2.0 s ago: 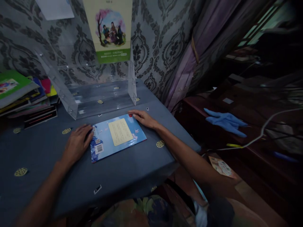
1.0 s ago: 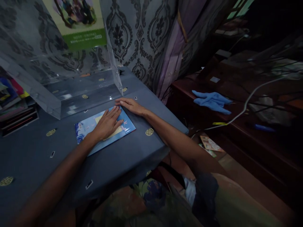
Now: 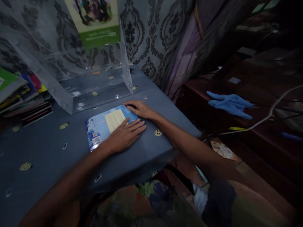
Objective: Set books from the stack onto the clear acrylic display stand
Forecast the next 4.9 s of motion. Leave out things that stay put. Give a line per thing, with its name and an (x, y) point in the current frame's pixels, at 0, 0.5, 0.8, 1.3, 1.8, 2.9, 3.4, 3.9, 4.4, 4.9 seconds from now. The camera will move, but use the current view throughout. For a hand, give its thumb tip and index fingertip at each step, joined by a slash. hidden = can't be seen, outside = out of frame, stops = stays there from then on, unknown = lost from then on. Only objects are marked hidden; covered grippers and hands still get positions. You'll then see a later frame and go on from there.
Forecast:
blue illustrated storybook: (113, 127) (113, 127) (113, 127) (116, 130) (117, 165) (91, 150) (117, 174) (118, 130) (119, 131) (119, 128)
left hand: (140, 135)/(146, 127) (140, 133)/(140, 122) (120, 123)/(120, 114) (106, 123)/(107, 115) (111, 130)/(116, 122) (104, 127)/(114, 122) (85, 116)/(107, 116) unknown
right hand: (128, 107)/(122, 105) (128, 109)/(121, 108) (127, 110)/(121, 107) (129, 117)/(125, 112) (146, 184)/(139, 161) (104, 133)/(103, 124) (116, 138)/(113, 135) (127, 129)/(137, 134) (128, 130)/(140, 132) (128, 119)/(129, 119)

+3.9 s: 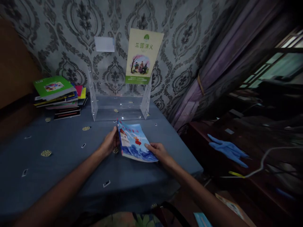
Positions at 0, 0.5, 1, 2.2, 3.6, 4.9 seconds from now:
right hand: (143, 144)/(147, 151) (142, 146)/(150, 151) (141, 137)/(141, 137) (140, 124)/(135, 120) (139, 126)/(135, 122) (136, 138)/(136, 130)

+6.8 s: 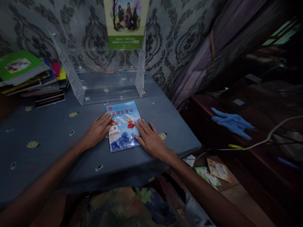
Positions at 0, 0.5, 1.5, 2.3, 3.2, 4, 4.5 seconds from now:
left hand: (110, 126)/(113, 116) (108, 153)/(118, 141) (108, 159)/(119, 149) (111, 162)/(120, 148) (129, 161)/(136, 144) (141, 145)/(144, 133) (142, 130)/(143, 121)
right hand: (134, 136)/(133, 123) (134, 136)/(134, 123) (132, 165)/(128, 145) (143, 159)/(142, 143) (143, 159)/(140, 142) stops

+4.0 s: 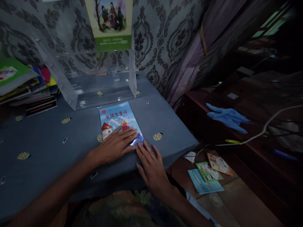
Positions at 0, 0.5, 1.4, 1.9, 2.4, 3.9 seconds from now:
left hand: (136, 148)/(139, 135) (136, 132)/(137, 122) (110, 118)/(111, 111) (107, 118)/(108, 112) (105, 119)/(107, 112) (108, 124)/(108, 113)
right hand: (138, 162)/(133, 147) (138, 162)/(133, 147) (138, 162)/(133, 146) (122, 150)/(117, 142) (110, 119)/(110, 111) (123, 108)/(119, 105)

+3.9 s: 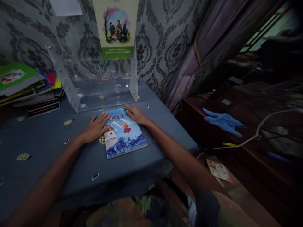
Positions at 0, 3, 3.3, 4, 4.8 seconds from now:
right hand: (125, 111)/(121, 108) (122, 117)/(120, 112) (121, 117)/(119, 112) (112, 119)/(110, 113) (114, 117)/(112, 111)

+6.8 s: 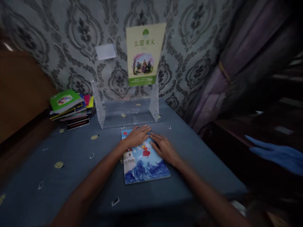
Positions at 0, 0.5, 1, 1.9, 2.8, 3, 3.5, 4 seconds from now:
left hand: (148, 135)/(151, 130) (149, 137)/(152, 132) (152, 147)/(156, 141) (160, 177)/(167, 168) (151, 211)/(152, 181) (134, 212)/(137, 184) (132, 211)/(133, 186) (132, 208)/(135, 182)
right hand: (150, 142)/(146, 136) (152, 151)/(148, 142) (158, 159)/(151, 149) (171, 193)/(160, 175) (171, 195)/(160, 177) (172, 195)/(160, 178) (124, 199)/(118, 177) (124, 144)/(122, 135)

